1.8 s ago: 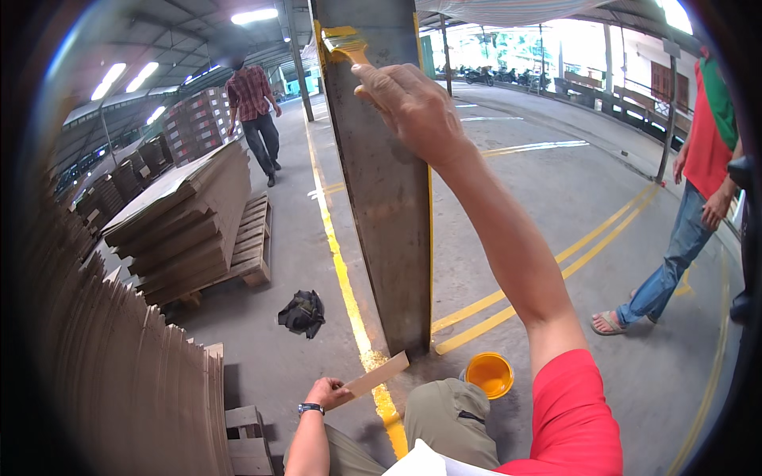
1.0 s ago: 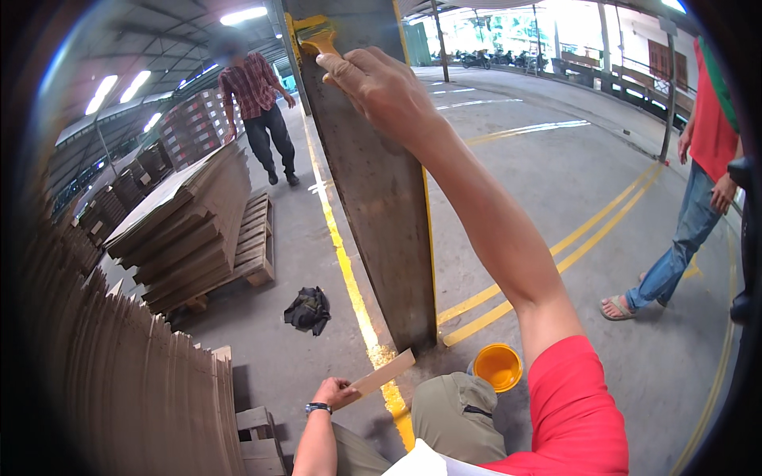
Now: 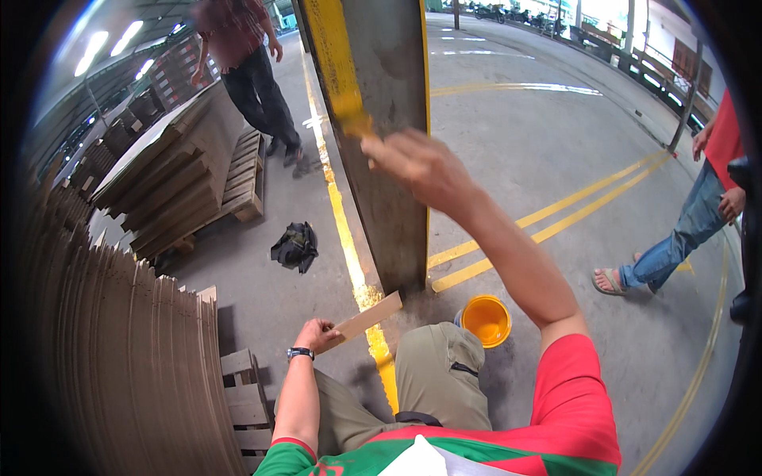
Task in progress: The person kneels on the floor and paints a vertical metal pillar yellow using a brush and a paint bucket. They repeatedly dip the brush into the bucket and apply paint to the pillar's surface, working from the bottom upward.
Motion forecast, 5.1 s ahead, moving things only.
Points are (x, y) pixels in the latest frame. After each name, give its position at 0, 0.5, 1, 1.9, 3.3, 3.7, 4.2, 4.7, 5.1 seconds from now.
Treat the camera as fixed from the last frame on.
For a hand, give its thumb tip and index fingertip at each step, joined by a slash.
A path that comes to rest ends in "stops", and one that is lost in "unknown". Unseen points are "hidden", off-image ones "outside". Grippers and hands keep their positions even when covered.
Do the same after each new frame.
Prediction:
wooden-handled paintbrush: (362, 130) outside outside outside outside outside (476, 180) (485, 317) (487, 312)
right hand: (384, 164)/(364, 145) outside outside (383, 33)/(370, 10) outside (396, 0)/outside (497, 202)/(491, 191) (484, 316)/(485, 311) (490, 310)/(490, 308)

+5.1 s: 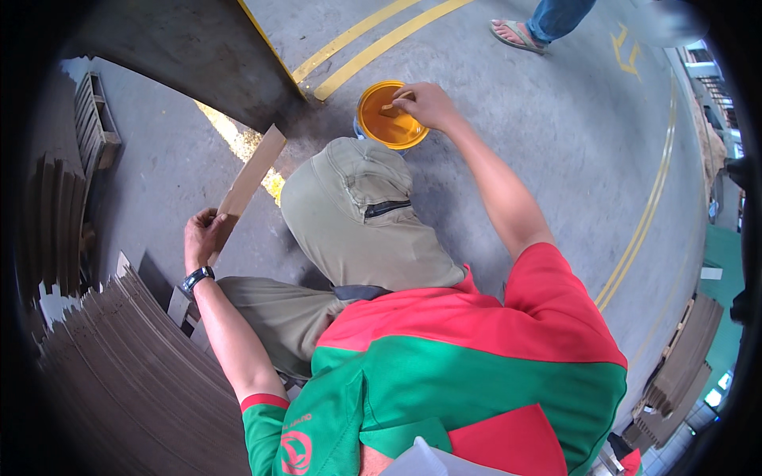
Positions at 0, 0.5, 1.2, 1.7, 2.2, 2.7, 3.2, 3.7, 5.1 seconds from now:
wooden-handled paintbrush: (393, 106) (394, 118) (434, 70) hidden hidden hidden hidden hidden hidden
cardboard strip: (246, 188) (248, 182) (257, 170) (250, 171) (251, 168) (255, 166) (255, 165) (255, 162) (256, 157)
left hand: (223, 217)/(220, 215) (224, 215)/(220, 210) (232, 212)/(222, 215) (229, 206)/(223, 201) (231, 203)/(226, 199) (233, 201)/(229, 197) (232, 201)/(229, 196) (232, 198)/(227, 192) (233, 196)/(227, 190)
right hand: (396, 102)/(395, 99) (413, 109)/(407, 113) (463, 101)/(461, 89) unknown

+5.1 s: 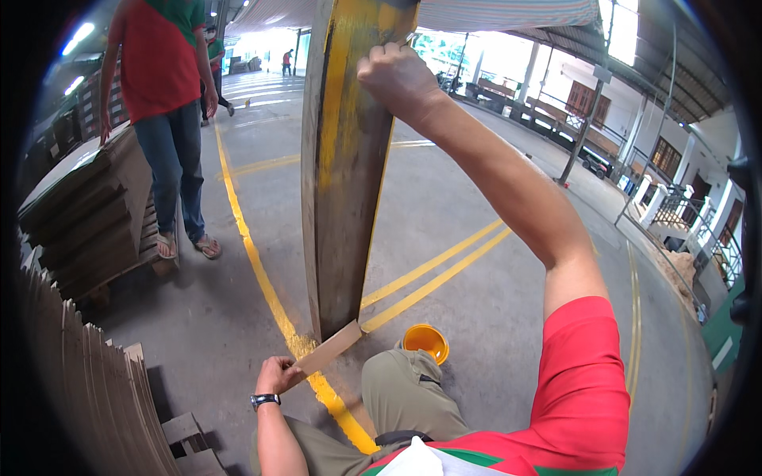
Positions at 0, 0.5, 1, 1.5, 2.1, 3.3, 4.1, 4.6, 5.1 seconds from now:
wooden-handled paintbrush: (391, 38) (365, 137) (373, 176) (368, 145) (360, 105) (356, 276) (421, 343) (425, 347) (428, 350)
cardboard strip: (326, 351) (326, 352) (295, 355) (317, 372) (320, 374) (319, 383) (323, 377) (335, 359) (333, 359)
left hand: (298, 370)/(292, 365) (296, 373)/(290, 368) (272, 373)/(266, 370) (293, 384)/(286, 378) (299, 385)/(293, 379) (296, 391)/(289, 386) (303, 384)/(298, 384) (313, 372)/(309, 372) (312, 372)/(308, 372)
right hand: (385, 71)/(381, 70) (372, 165)/(368, 157) (387, 197)/(379, 176) (396, 79)/(395, 72) (369, 107)/(368, 99) (362, 278)/(355, 272) (424, 342)/(424, 340) (432, 342)/(431, 343) (435, 353)/(432, 348)

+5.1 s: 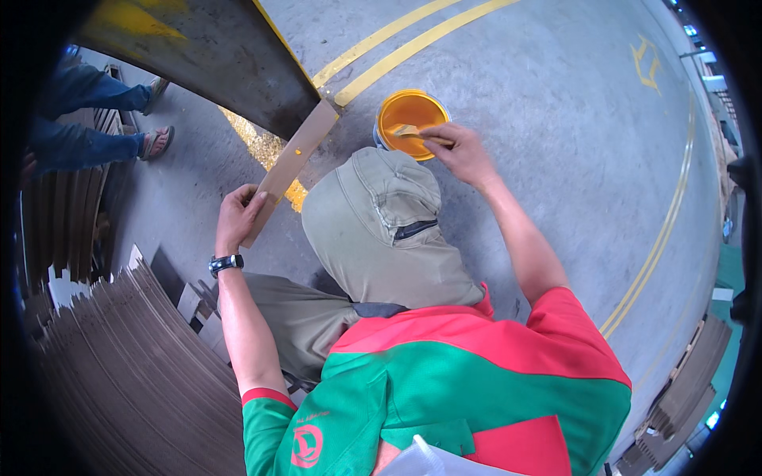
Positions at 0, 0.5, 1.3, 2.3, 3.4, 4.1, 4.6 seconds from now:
wooden-handled paintbrush: (419, 134) (437, 82) hidden hidden hidden hidden hidden
cardboard strip: (289, 164) (281, 155) (262, 165) (266, 178) (267, 171) (267, 168) (269, 161)
left hand: (263, 194)/(263, 193) (257, 193)/(256, 191) (241, 204)/(239, 198) (245, 208)/(242, 199) (245, 204)/(242, 195) stops
right hand: (429, 140)/(427, 130) (463, 116)/(466, 99) unknown

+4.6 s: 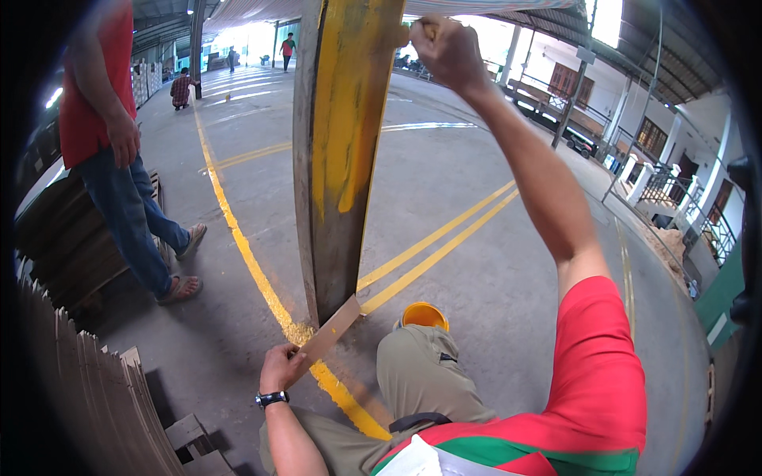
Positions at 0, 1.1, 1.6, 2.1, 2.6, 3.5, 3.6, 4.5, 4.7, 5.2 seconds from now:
wooden-handled paintbrush: (407, 33) (368, 42) (369, 84) (384, 32) (381, 61) (377, 116) (370, 177) (426, 293) (419, 321) (419, 317)
cardboard strip: (327, 333) (317, 346) (315, 349) (314, 350) (317, 351) (315, 353) stops
left hand: (304, 357)/(298, 353) (296, 364)/(289, 359) (295, 367)/(288, 362) (295, 367)/(288, 362) (296, 368)/(289, 362) (295, 369)/(288, 366) (296, 369)/(289, 365) (291, 373)/(286, 372) stops
right hand: (407, 31)/(412, 38) (384, 40)/(379, 33) (379, 87)/(371, 75) (391, 44)/(387, 35) (401, 30)/(395, 20) (390, 141)/(389, 137) (380, 189)/(383, 190) (426, 288)/(424, 285) (419, 320)/(419, 318) (421, 317)/(421, 316)

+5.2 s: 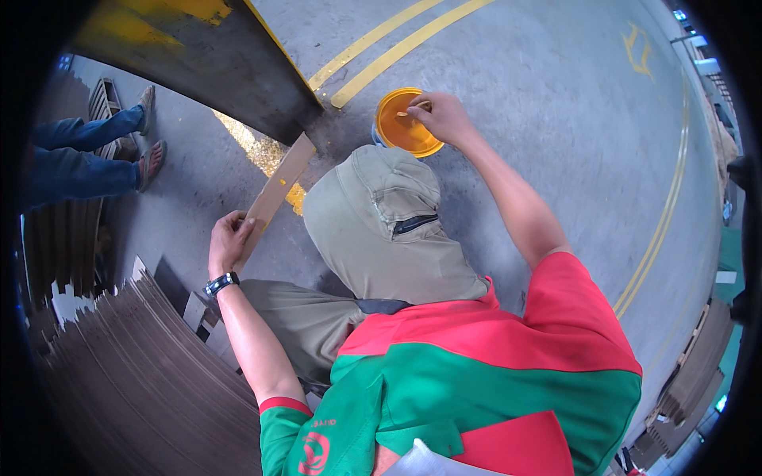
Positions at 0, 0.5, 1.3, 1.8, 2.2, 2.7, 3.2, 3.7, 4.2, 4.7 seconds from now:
wooden-handled paintbrush: (408, 112) (414, 124) (384, 78) hidden (231, 93) hidden (190, 56) hidden hidden hidden
right hand: (411, 113)/(412, 110) (431, 124)/(428, 120) (425, 79)/(411, 81) unknown

